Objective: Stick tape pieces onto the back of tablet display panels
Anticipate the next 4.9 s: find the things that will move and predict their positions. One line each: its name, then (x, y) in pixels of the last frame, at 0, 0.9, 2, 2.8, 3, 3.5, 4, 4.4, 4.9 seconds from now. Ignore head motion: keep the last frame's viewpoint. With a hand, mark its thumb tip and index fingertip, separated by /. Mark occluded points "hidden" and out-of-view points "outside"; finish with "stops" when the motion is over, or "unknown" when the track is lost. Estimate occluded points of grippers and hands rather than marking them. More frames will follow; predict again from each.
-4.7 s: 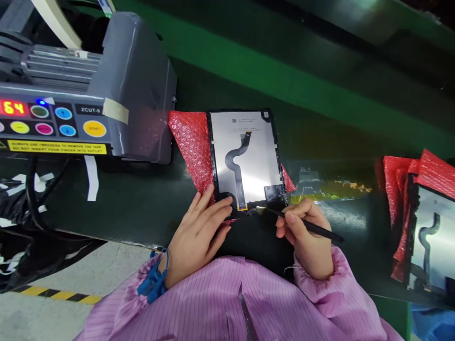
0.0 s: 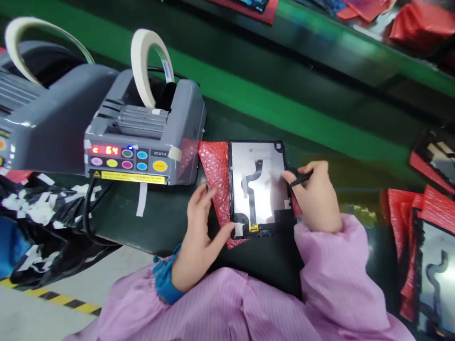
black tweezers: (301, 179) (338, 94) (340, 244) (349, 251) (349, 251) (349, 248) (353, 257) (338, 250) (289, 233)
tablet display panel: (260, 189) (218, 59) stops
tablet display panel: (435, 275) (435, 275) (239, 198) (243, 182) (234, 181) (237, 181) (241, 178) (251, 185) (249, 182)
red bubble wrap bag: (235, 188) (213, 57) stops
small yellow tape piece: hidden hidden hidden (309, 232) (309, 232) (307, 233) (307, 239) (288, 240) (248, 228)
left hand: (230, 219)/(219, 188) (228, 171)/(221, 161) (251, 188)/(246, 184) (242, 206)/(244, 172) (248, 230)/(253, 198) (249, 231)/(252, 199) (257, 234)/(272, 217) (226, 225)/(243, 213) (227, 240)/(242, 227)
right hand: (281, 170)/(301, 172) (326, 97)/(339, 87) (316, 261)/(304, 253) (323, 238)/(330, 244) (322, 238)/(326, 242) (320, 233)/(324, 242) (328, 244)/(334, 254) (309, 236)/(316, 246) (261, 225)/(270, 231)

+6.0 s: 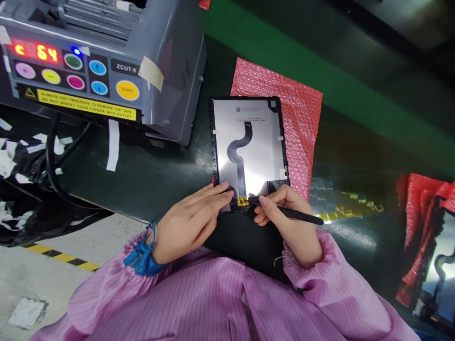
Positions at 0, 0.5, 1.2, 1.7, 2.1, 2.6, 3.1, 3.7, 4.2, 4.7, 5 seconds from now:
black tweezers: (289, 211) (299, 215) (320, 226) (286, 173) (340, 140) (256, 151) (312, 105) (294, 115) (392, 32) (434, 334) outside
tablet display panel: (250, 152) (249, 152) (245, 155) (245, 155) (246, 154) (246, 154) (250, 159) (242, 152) (311, 51) (299, 20) (299, 20)
tablet display panel: (439, 265) (439, 265) (439, 265) (439, 265) (439, 265) (439, 265) (439, 265) (439, 265) (439, 265) (454, 264) outside
red bubble wrap bag: (274, 129) (274, 129) (274, 129) (274, 129) (274, 129) (274, 129) (274, 141) (257, 122) (322, 46) (312, 21) (312, 21)
white tape strip: (113, 146) (113, 146) (108, 142) (240, 178) (268, 143) (229, 162) hidden hidden hidden hidden hidden
left hand: (215, 211)/(236, 199) (232, 216)/(241, 203) (95, 163)/(110, 177) (230, 211)/(242, 200) (216, 192)/(219, 169) (218, 185)/(230, 172) (229, 191)/(230, 168) (221, 181)/(225, 156) unknown
right hand: (257, 197)/(266, 208) (268, 195)/(277, 206) (305, 202)/(289, 206) (231, 187)/(272, 168) (248, 142)/(298, 146) (217, 151)/(248, 153) (290, 103)/(314, 103) (267, 124)/(301, 111) (374, 29)/(414, 14) (403, 288)/(405, 312) (446, 318)/(430, 323)

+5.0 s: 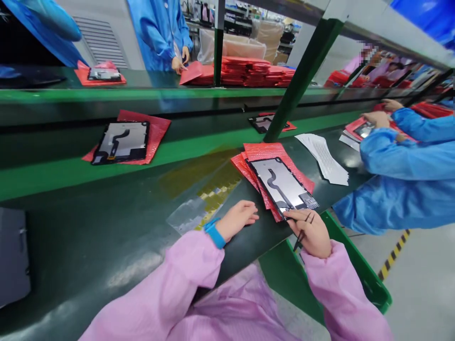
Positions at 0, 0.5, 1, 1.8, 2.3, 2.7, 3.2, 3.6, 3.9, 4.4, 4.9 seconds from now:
black tweezers: (303, 232) hidden hidden (219, 219) (222, 229) (214, 228) (199, 236) (166, 267) (161, 269) stops
tablet display panel: (282, 186) hidden hidden (121, 242) (130, 237) (131, 239) (128, 240) (126, 239) stops
red bubble wrap bag: (279, 175) (260, 188) (127, 241) (130, 238) stops
small yellow tape piece: hidden hidden hidden (195, 235) (195, 235) (194, 238) (177, 253) (130, 282) (127, 283) (133, 281) (134, 280)
left hand: (257, 207)/(258, 206) (239, 198)/(238, 202) (98, 296)/(112, 299) (103, 312)/(117, 287) (139, 300)/(142, 267) (140, 300)/(143, 267) (140, 304)/(137, 266) (135, 302)/(138, 272) (136, 299)/(138, 270) (135, 298)/(139, 270) (135, 300)/(143, 272)

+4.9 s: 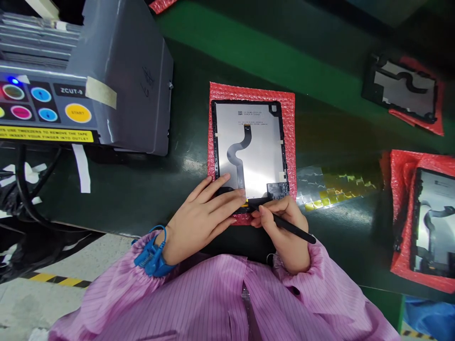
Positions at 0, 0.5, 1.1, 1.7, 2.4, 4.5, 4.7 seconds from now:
black tweezers: (283, 223) (298, 226) (303, 217) (266, 155) (312, 101) (405, 196) (369, 208)
tablet display panel: (250, 153) (249, 154) (246, 160) (241, 153) (247, 158) outside outside
tablet display panel: (435, 224) (435, 224) (435, 224) (435, 224) (435, 224) (240, 162) (239, 160)
red bubble wrap bag: (252, 152) (252, 152) (252, 152) (252, 152) (249, 163) outside outside
white tape strip: (82, 169) (82, 169) (206, 195) (236, 167) hidden hidden hidden
left hand: (234, 217)/(247, 199) (235, 219)/(251, 202) (195, 221)/(210, 218) (228, 212)/(247, 208) (239, 230)/(252, 194) (237, 151)/(237, 158) (243, 159)/(240, 152)
right hand: (258, 208)/(267, 217) (274, 210)/(280, 213) (266, 212)/(274, 208) (229, 157)/(253, 156) (295, 100)/(305, 91) (397, 179)/(369, 176) (348, 193)/(346, 198)

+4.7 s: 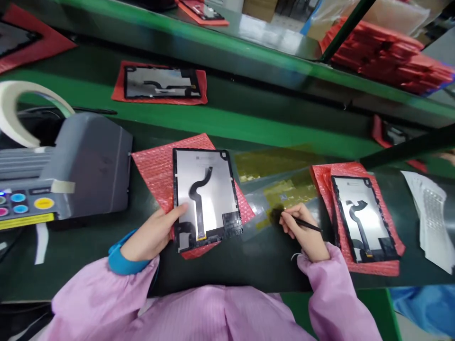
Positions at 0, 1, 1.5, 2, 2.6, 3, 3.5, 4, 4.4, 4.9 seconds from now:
black tweezers: (299, 221) (299, 232) (298, 220) (301, 219) (298, 220) (258, 245) (233, 243) stops
small yellow tape piece: hidden hidden hidden hidden (262, 222) (211, 243) (198, 239) (200, 239) (199, 239) (203, 238)
left hand: (193, 203)/(195, 196) (190, 253)/(191, 229) (193, 248)/(194, 224) (194, 248)/(194, 224) (194, 247)/(194, 223) (194, 250)/(196, 226) (191, 254)/(198, 235) (191, 255)/(200, 233) (191, 255)/(198, 233) (193, 254)/(205, 241)
right hand: (280, 212)/(286, 215) (280, 221)/(287, 226) (277, 216)/(286, 219) (282, 212)/(290, 216) (278, 216)/(287, 220) (241, 236)/(250, 244) (214, 235)/(223, 244) stops

